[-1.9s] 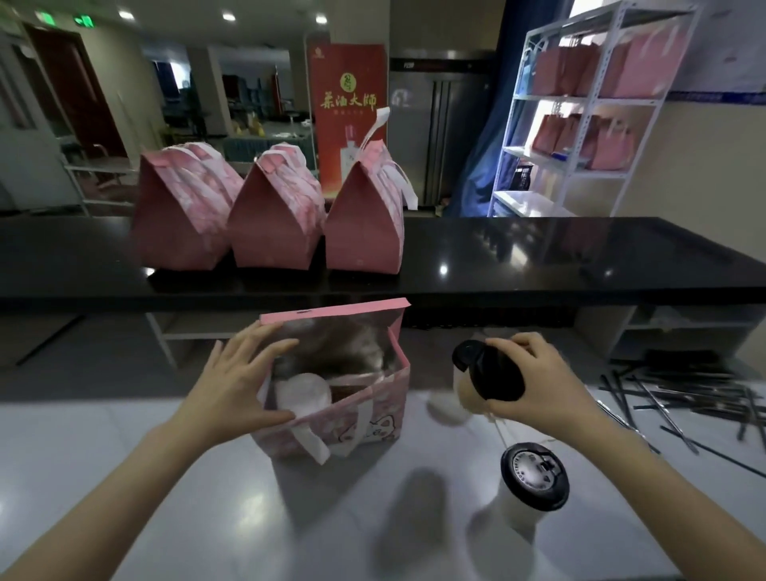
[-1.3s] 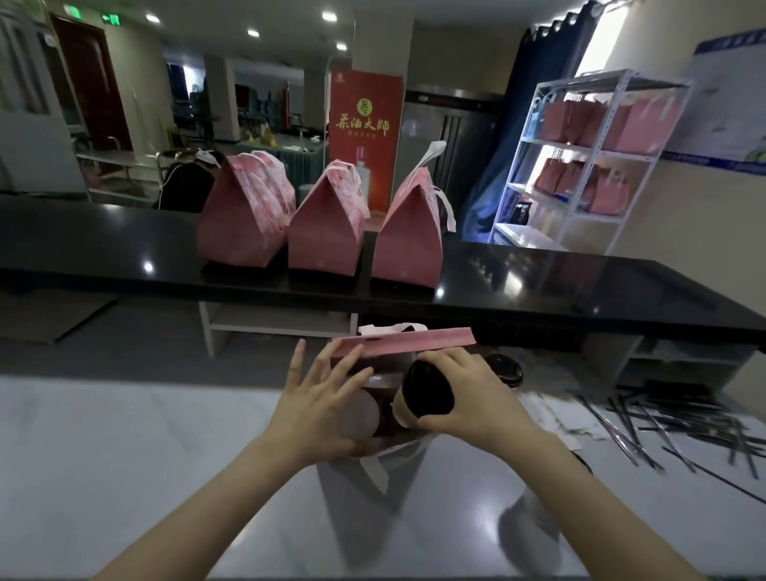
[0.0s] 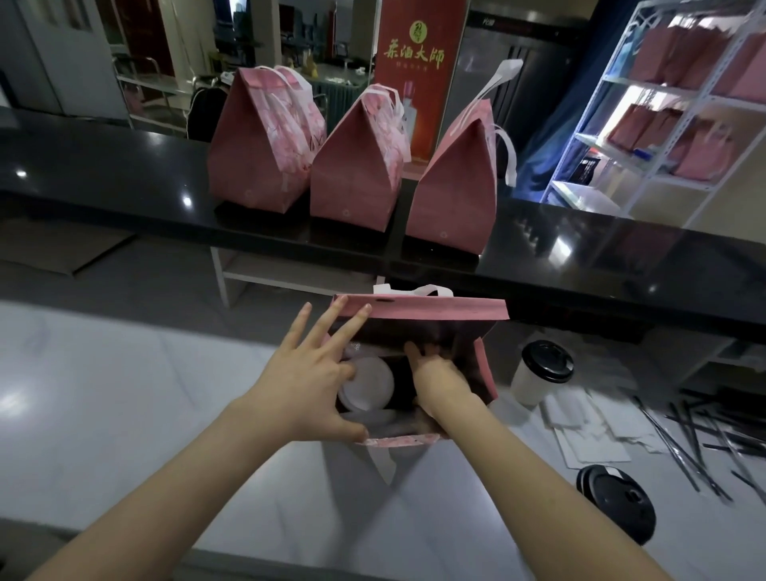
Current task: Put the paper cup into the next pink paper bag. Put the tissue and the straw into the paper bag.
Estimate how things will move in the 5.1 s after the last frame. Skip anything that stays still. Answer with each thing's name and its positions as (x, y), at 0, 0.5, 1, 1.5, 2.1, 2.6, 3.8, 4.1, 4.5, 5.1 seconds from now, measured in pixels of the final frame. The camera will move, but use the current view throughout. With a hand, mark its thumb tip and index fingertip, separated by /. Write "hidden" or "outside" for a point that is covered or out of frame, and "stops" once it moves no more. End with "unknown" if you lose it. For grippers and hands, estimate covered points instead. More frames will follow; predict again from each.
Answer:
pink paper bag with white handles: (413, 371) (407, 359) (397, 355) (362, 355) (362, 355) (362, 355) (362, 355) (384, 361) (394, 368) (394, 363)
folded white tissue: hidden hidden hidden (574, 411) (574, 411) (586, 428) (508, 304) (430, 281) (398, 350) (397, 333)
left hand: (373, 432)/(354, 382) (390, 407)/(363, 372) (376, 335)/(373, 332) (493, 384)/(504, 374) (621, 426)/(624, 414) (619, 420)/(615, 411) (520, 280)/(528, 264) (378, 303)/(380, 260) (382, 366)/(373, 271) (398, 310)/(392, 265)
right hand: (426, 394)/(410, 348) (403, 380)/(404, 341) (470, 375)/(474, 318) (643, 435)/(638, 432) (661, 443)/(657, 422) (634, 422)/(634, 399) (552, 297)/(545, 285) (459, 270)/(452, 259) (406, 337)/(395, 329) (447, 308)/(441, 305)

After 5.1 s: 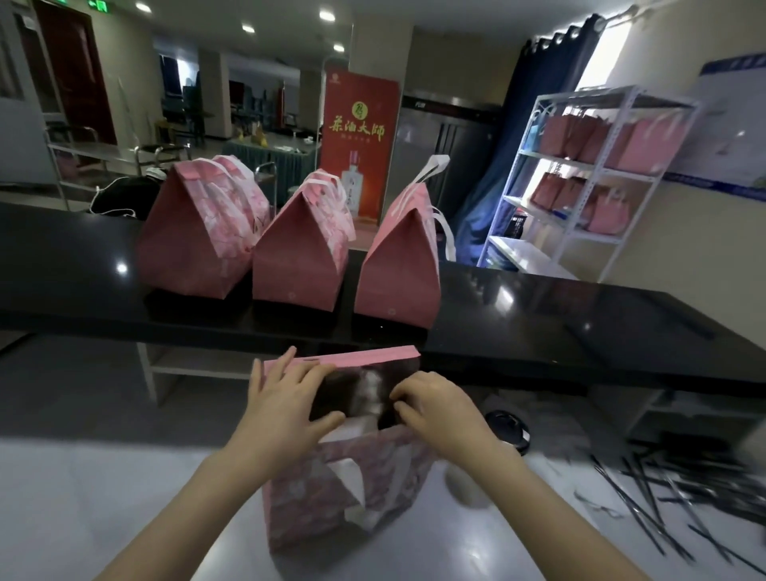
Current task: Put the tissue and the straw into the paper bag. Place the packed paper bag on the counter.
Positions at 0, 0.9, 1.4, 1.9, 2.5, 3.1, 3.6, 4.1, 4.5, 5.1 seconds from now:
pink paper bag with white handles: (347, 455) (465, 440) (465, 440) (465, 440) (465, 440) (352, 452) (341, 452) (351, 440) (351, 440) (338, 460)
wrapped black straws: (642, 482) (642, 482) (641, 479) (665, 492) (550, 417) (330, 349) (329, 406) hidden hidden hidden
left hand: (345, 408)/(336, 357) (637, 470)/(640, 464) (646, 482)/(642, 474) (650, 481)/(652, 469) (531, 412)/(538, 407) (299, 418)/(294, 355) (287, 438)/(279, 391) (312, 434)/(296, 364) (306, 406)/(297, 333) (285, 431)/(296, 401)
right hand: (396, 398)/(390, 394) (686, 503)/(681, 498) (653, 499)/(657, 497) (692, 509)/(685, 505) (574, 423)/(558, 406) (370, 368)/(363, 358) (366, 408)/(353, 404) (388, 389)/(386, 366) (387, 370)/(378, 347) (409, 430)/(404, 406)

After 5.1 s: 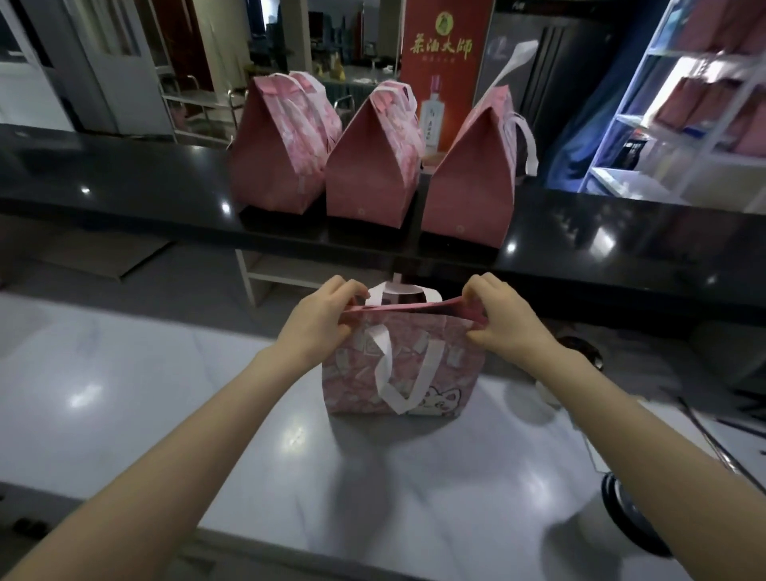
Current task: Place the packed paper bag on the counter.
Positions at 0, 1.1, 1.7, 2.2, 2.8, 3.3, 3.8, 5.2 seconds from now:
pink paper bag with white handles: (401, 357) (404, 358) (401, 359) (402, 359) (397, 356) (372, 359) (351, 379) (95, 223)
left hand: (355, 322)/(364, 298) (345, 306)/(351, 295) (390, 301)/(383, 297) (395, 295)/(389, 295) (342, 307)/(337, 299) (318, 335)/(312, 340) (313, 437)/(306, 407) outside
right hand: (469, 335)/(466, 310) (468, 312)/(464, 295) (434, 306)/(432, 297) (406, 298)/(405, 293) (462, 305)/(461, 298) (421, 329)/(427, 306) (350, 463)/(371, 403) (38, 273)/(25, 202)

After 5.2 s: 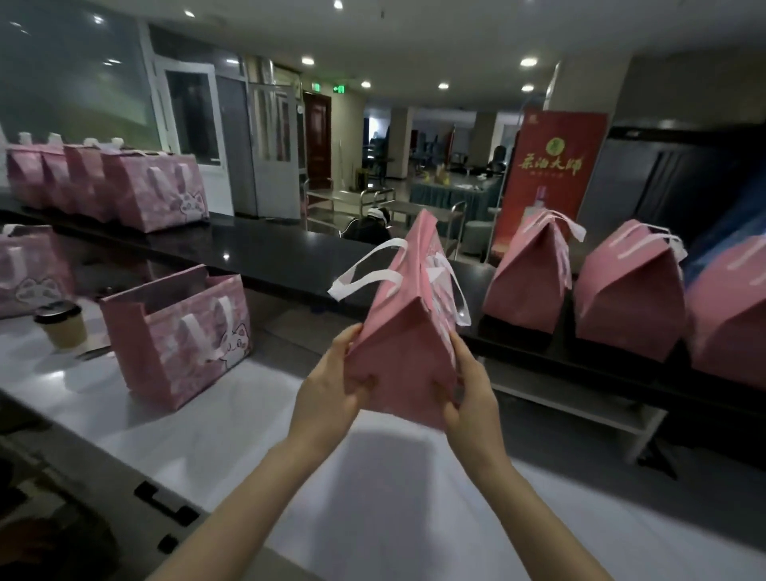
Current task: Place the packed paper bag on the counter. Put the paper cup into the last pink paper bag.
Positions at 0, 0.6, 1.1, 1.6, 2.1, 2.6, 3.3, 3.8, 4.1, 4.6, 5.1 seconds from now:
pink paper bag with white handles: (405, 329) (438, 285) (443, 265) (438, 258) stops
pink paper bag with white handles: (182, 338) (182, 338) (182, 338) (182, 338) (201, 349) (212, 345) (386, 439) (583, 534) (665, 524) (694, 505) (724, 511)
left hand: (375, 380)/(359, 324) (406, 311)/(405, 260) (416, 283)/(417, 243) (349, 292)/(348, 265) (121, 306)/(120, 288) (136, 318)/(129, 304) (344, 409)/(337, 379) (569, 490)/(563, 463) (643, 460)/(632, 441) (670, 428)/(669, 419) outside
right hand: (435, 387)/(452, 331) (452, 313)/(470, 267) (457, 287)/(472, 249) (385, 284)/(388, 266) (177, 316)/(175, 290) (175, 325)/(179, 319) (373, 425)/(380, 419) (617, 522)/(619, 512) (689, 495)/(691, 488) (745, 491)/(750, 462) outside

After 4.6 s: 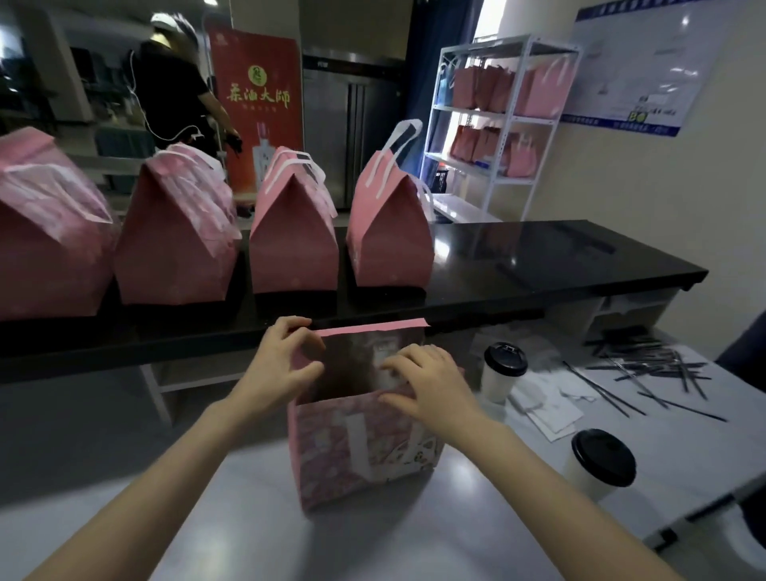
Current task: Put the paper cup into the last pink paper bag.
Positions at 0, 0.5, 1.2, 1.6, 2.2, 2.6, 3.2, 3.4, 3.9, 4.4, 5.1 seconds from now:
pink paper bag with white handles: (363, 419) (376, 416) (376, 416) (377, 413) (383, 424) (394, 429) (395, 426) (390, 421) (378, 413) (395, 401) (433, 385)
white paper cup with black lid: (595, 467) (602, 476) (570, 432) (475, 316) (352, 418) (335, 450) (333, 448) (332, 441) hidden hidden (366, 437)
left hand: (320, 367)/(323, 355) (552, 415)/(549, 398) (547, 421)/(538, 398) (332, 372)/(332, 339) (370, 466)/(312, 367) (380, 490)/(327, 379) (371, 484)/(324, 371) (369, 472)/(321, 365) (381, 399)/(349, 345) (400, 398)/(372, 342) (503, 373)/(484, 353)
right hand: (380, 395)/(383, 365) (580, 440)/(569, 403) (591, 454)/(561, 397) (484, 342)/(473, 276) (362, 445)/(332, 379) (347, 471)/(315, 407) (349, 468)/(318, 413) (343, 465)/(315, 412) (399, 409)/(396, 397) (451, 384)/(438, 361) (511, 379)/(487, 336)

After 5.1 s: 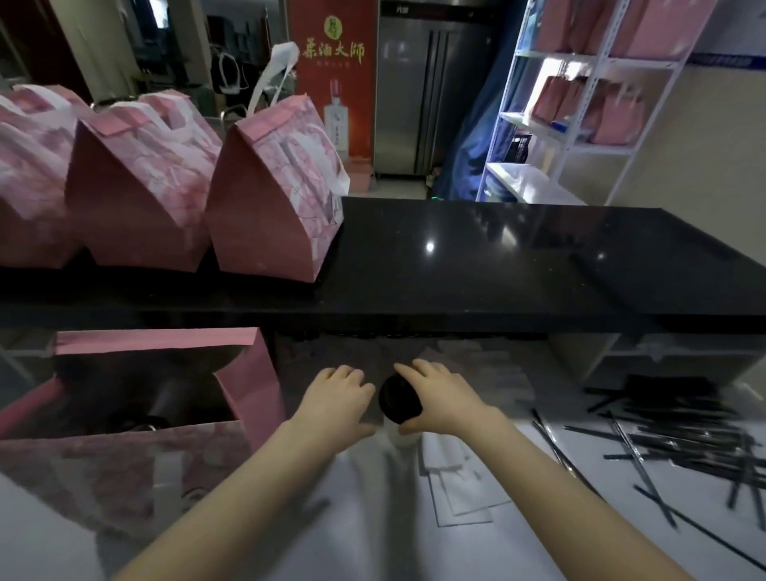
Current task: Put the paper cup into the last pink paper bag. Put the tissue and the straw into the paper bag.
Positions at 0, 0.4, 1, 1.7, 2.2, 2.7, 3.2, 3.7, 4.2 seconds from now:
pink paper bag with white handles: (144, 437) (144, 437) (131, 469) (131, 503) (156, 488) (183, 461) (191, 446) (202, 437) (178, 435)
white paper cup with black lid: (401, 407) (391, 407) (157, 393) (112, 519) (170, 512) (191, 490) (111, 492) hidden hidden
left hand: (376, 420)/(370, 385) (203, 362)/(211, 343) (78, 491)/(89, 371) outside/(40, 450) outside/(34, 453) outside/(55, 438) (61, 525)/(91, 407) (115, 456)/(124, 373) (394, 454)/(403, 433)
right hand: (398, 429)/(395, 360) (390, 432)/(381, 362) (140, 455)/(154, 304) (118, 563)/(102, 460) (176, 537)/(168, 451) (192, 497)/(185, 433) (82, 528)/(174, 461) (235, 442)/(224, 387) (458, 443)/(462, 425)

